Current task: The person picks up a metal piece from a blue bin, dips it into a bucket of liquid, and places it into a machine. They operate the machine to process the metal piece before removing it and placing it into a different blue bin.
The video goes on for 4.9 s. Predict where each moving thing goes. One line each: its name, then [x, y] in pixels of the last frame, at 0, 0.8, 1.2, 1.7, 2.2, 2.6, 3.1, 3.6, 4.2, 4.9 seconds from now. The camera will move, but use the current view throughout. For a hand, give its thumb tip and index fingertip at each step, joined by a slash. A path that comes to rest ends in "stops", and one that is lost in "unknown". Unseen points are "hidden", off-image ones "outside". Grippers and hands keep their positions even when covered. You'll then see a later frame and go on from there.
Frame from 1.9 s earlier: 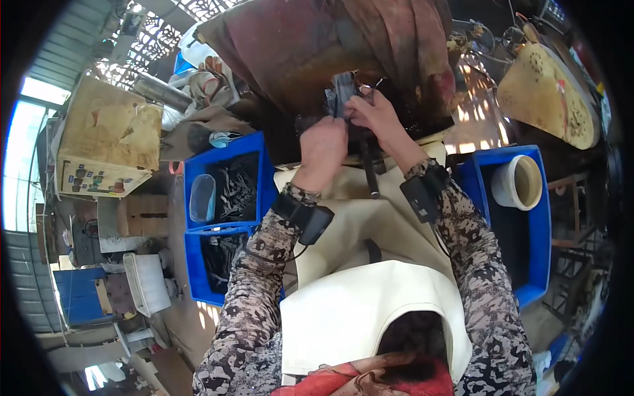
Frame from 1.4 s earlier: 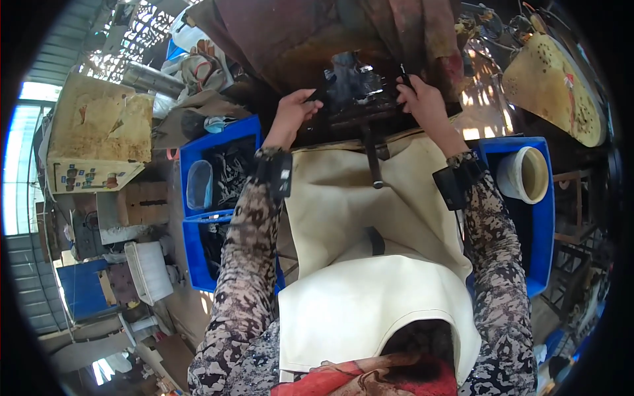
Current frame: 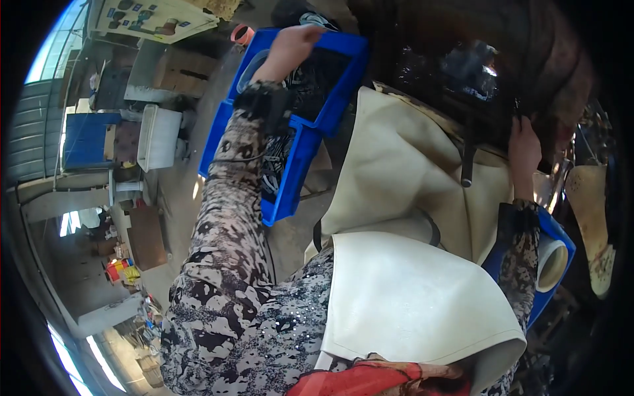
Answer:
small stack of dark flat metal pieces: [517, 109] [498, 155] hidden hidden hidden [536, 96] [520, 92] [486, 49] [527, 93] [522, 87]
handful of gray flat metal blanks: hidden hidden hidden hidden [307, 92] [302, 80] [393, 49] [457, 12] [413, 14] [427, 37]
left hand: [324, 37]/[329, 30] [302, 81]/[302, 80] [324, 71]/[310, 71] [308, 82]/[302, 82] [318, 91]/[318, 90] [305, 81]/[297, 70] [390, 50]/[382, 24] [455, 15]/[452, 1] [422, 23]/[418, 24] [433, 46]/[429, 36]
right hand: [515, 118]/[520, 120] [489, 151]/[494, 135] unknown

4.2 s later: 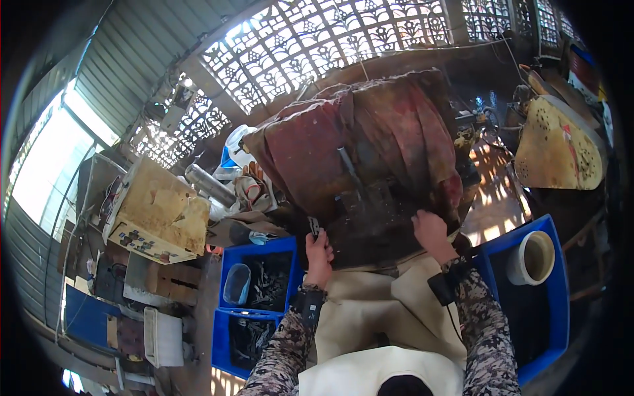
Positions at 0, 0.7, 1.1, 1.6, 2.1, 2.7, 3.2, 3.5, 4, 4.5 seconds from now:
handful of gray flat metal blanks: [315, 229] [334, 233] [336, 232] [337, 232] [331, 230] [337, 233] stops
left hand: [323, 232]/[321, 232] [340, 237]/[335, 231] [340, 236]/[335, 231] [339, 239]/[337, 235] [339, 240]/[336, 225] [345, 243]/[350, 233] stops
right hand: [412, 218]/[418, 220] [410, 220]/[416, 222] [412, 218]/[418, 221] [413, 218]/[419, 221] [413, 218]/[420, 221] [415, 218]/[422, 221] [418, 219]/[423, 219] [420, 218]/[425, 219] [428, 221]/[431, 221] [424, 217]/[428, 218]

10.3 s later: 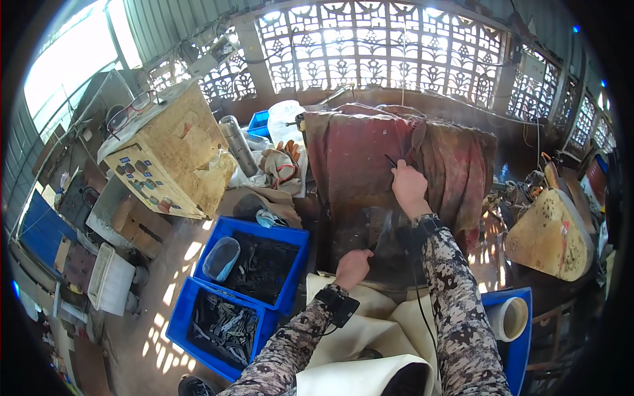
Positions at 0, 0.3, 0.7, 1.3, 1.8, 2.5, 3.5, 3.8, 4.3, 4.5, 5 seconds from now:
metal lever handle of the hinged machine clamp: [394, 188] [394, 188] [394, 189] [394, 191] [396, 190] [404, 295] [402, 306] [402, 306] [402, 306] [402, 306] [399, 300]
small stack of dark flat metal pieces: [391, 161] [390, 164] [389, 162] [387, 162] [390, 161] [384, 307] [426, 243] [421, 249] [418, 247] [416, 247] [405, 306]
handful of gray flat metal blanks: [360, 248] [359, 250] [358, 249] [356, 249] [355, 242] [349, 237] [391, 243] [387, 263] [389, 260] [385, 258] [378, 237]
left hand: [363, 260]/[370, 255] [362, 261]/[369, 257] [364, 260]/[369, 257] [362, 259]/[368, 257] [359, 253]/[365, 247] [357, 250]/[361, 243] [389, 262]/[388, 260] [383, 272]/[390, 253] [383, 272]/[390, 251] [379, 267]/[385, 255] [366, 245]/[376, 240]
right hand: [393, 170]/[401, 170] [393, 172]/[400, 172] [392, 171]/[399, 171] [392, 170]/[397, 170] [395, 170]/[399, 171] [390, 315]/[392, 304] [411, 244]/[408, 247] [412, 254]/[409, 250] [408, 252]/[408, 254] [408, 254]/[406, 252] [396, 312]/[393, 304]

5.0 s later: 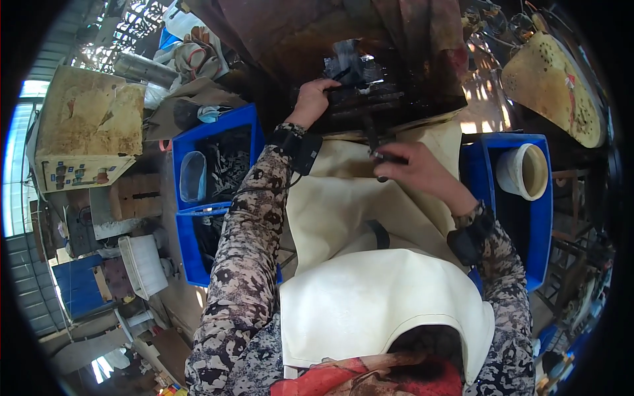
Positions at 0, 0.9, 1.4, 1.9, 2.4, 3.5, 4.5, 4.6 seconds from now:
metal lever handle of the hinged machine clamp: [375, 151] [365, 119] [336, 21] [335, 16] [327, 4] stops
small stack of dark flat metal pieces: [390, 157] [373, 148] outside outside [388, 48] [399, 75] [399, 77] [399, 82]
handful of gray flat metal blanks: [336, 78] [309, 82] [304, 85] [308, 85] [301, 87] [298, 105] stops
left hand: [326, 92]/[336, 83] [305, 96]/[310, 79] [304, 116]/[308, 90] [307, 116]/[311, 93] [305, 112]/[307, 91] [309, 118]/[317, 111] stops
right hand: [379, 167]/[375, 157] [374, 150]/[367, 128] outside outside [392, 61]/[387, 55] [405, 89]/[409, 84] stops

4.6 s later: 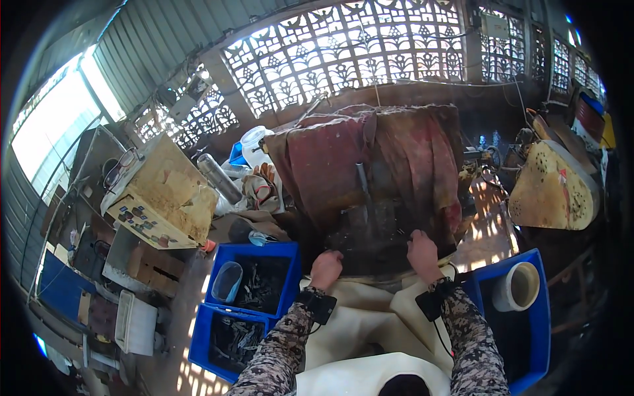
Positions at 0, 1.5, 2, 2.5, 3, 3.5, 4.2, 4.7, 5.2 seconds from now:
small stack of dark flat metal pieces: [408, 236] [425, 213] [407, 215] [399, 226] [402, 225] [402, 226] [399, 186] [351, 160] [345, 158]
left hand: [337, 259]/[341, 257] [329, 239]/[332, 238] [321, 248]/[323, 248] [326, 253]/[329, 252] [333, 255]/[337, 255] [332, 255]/[336, 255] [326, 259]/[330, 256] [334, 265]/[336, 265] [331, 265]/[334, 264]
right hand: [410, 244]/[414, 238] [424, 227]/[431, 223] [405, 229]/[412, 225] [401, 244]/[405, 234] [402, 246]/[406, 233] [399, 249]/[404, 236] [388, 193]/[400, 191] [348, 164]/[355, 161] [345, 165]/[352, 163]

